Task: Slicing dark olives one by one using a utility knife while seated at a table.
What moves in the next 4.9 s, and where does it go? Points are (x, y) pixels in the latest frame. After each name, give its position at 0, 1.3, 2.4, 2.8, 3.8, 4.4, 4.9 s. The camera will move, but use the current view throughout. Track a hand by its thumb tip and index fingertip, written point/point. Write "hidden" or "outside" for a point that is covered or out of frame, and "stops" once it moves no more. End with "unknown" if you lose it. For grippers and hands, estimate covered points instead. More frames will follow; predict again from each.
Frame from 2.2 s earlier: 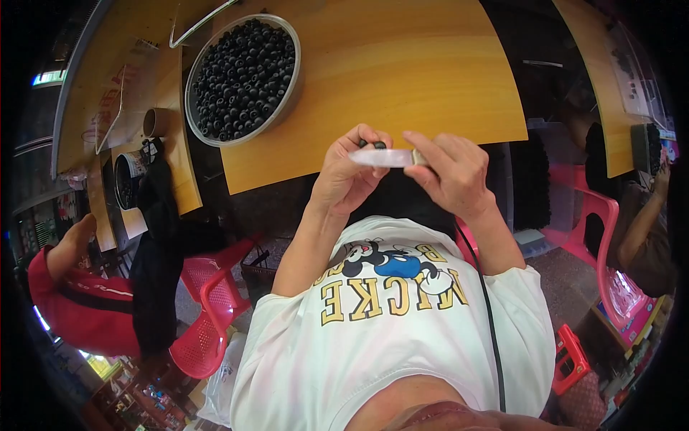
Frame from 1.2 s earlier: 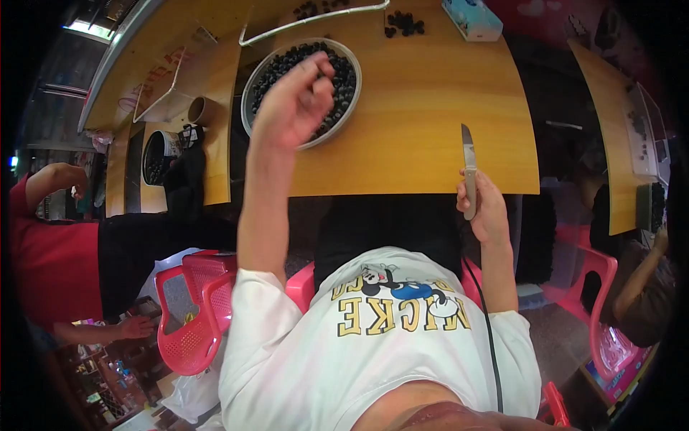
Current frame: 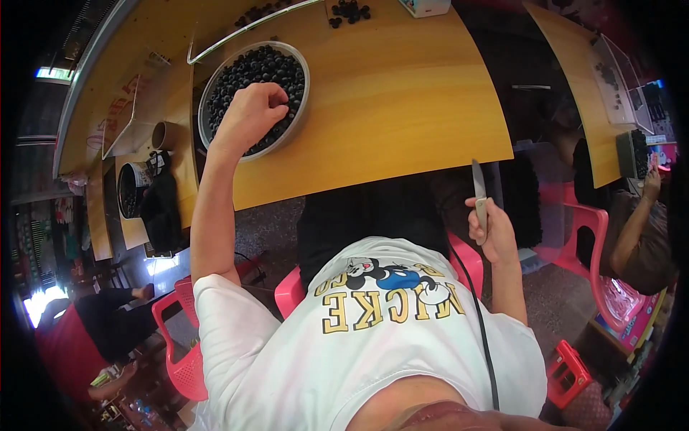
utility knife with a cream handle: (480, 201) (566, 192) (421, 125) stops
dark olive: hidden hidden hidden hidden hidden (452, 144) (370, 160)
left hand: (285, 108)/(281, 100) (385, 223)/(391, 221) (349, 241)/(350, 235) (335, 241)/(335, 231) (340, 239)/(341, 234) (415, 173)/(418, 149) (367, 170)/(368, 150)
right hand: (488, 198)/(469, 203) (557, 189)/(548, 178) (502, 199)/(501, 195) (470, 205)/(477, 202) (468, 229)/(470, 227) (474, 143)/(447, 142) (383, 162)/(375, 155)

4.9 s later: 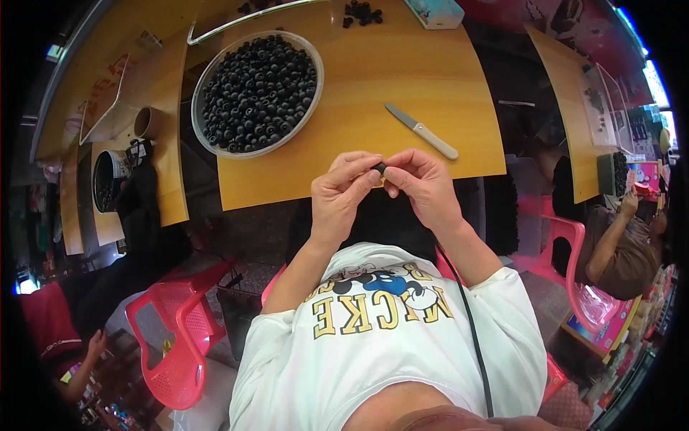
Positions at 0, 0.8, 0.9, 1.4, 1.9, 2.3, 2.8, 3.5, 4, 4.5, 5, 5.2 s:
utility knife with a cream handle: (422, 131) (406, 175) (396, 179) (391, 188) (401, 182) (410, 173) (435, 148) (437, 152) (413, 159) (408, 167) (400, 203) (411, 181)
dark olive: (380, 168) (377, 160) (377, 163) (380, 162) (381, 168) (378, 180) (317, 161) hidden hidden hidden hidden hidden
left hand: (376, 178)/(379, 157) (364, 165)/(370, 156) (366, 165)/(371, 157) (369, 165)/(371, 160) (368, 168)/(371, 165) (371, 179)/(367, 174) (306, 163)/(315, 153) (290, 113)/(295, 102) (387, 153)/(391, 146) (390, 163)/(394, 156) (375, 156)/(384, 153) (375, 158)/(383, 152)
right hand: (394, 171)/(385, 163) (407, 184)/(406, 155) (397, 191)/(396, 161) (401, 189)/(386, 165) (397, 193)/(405, 165) (415, 177)/(420, 157) (438, 151)/(439, 142) (439, 157)/(437, 147) (402, 169)/(409, 147) (406, 175)/(405, 152) (404, 193)/(400, 177) (409, 189)/(413, 164)

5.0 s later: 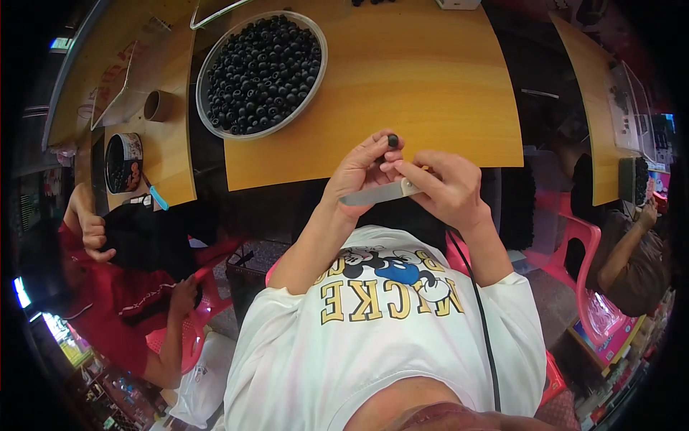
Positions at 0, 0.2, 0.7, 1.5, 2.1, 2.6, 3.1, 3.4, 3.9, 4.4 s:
utility knife with a cream handle: (404, 189) (416, 166) (413, 161) (464, 125) (459, 122) (463, 126) (463, 122) (457, 124) (420, 165) (419, 163)
dark olive: (393, 140) (392, 143) (394, 147) (388, 169) outside hidden hidden hidden hidden hidden
dark olive: hidden hidden hidden hidden hidden hidden hidden (364, 93) (410, 140) (397, 138)
left hand: (380, 138)/(390, 135) (380, 140)/(389, 134) (381, 147)/(388, 142) (378, 157)/(395, 155) outside (249, 69)/(244, 65) (258, 63)/(253, 57) (350, 85)/(366, 75) (398, 134)/(406, 128) (384, 133)/(391, 129)
right hand: (410, 178)/(405, 162) (415, 174)/(419, 148) (412, 169)/(418, 145) (466, 128)/(465, 118) (466, 128)/(466, 114) (466, 128)/(465, 115) (467, 128)/(465, 115) (452, 132)/(451, 115) (415, 150)/(419, 135) (413, 172)/(422, 141)

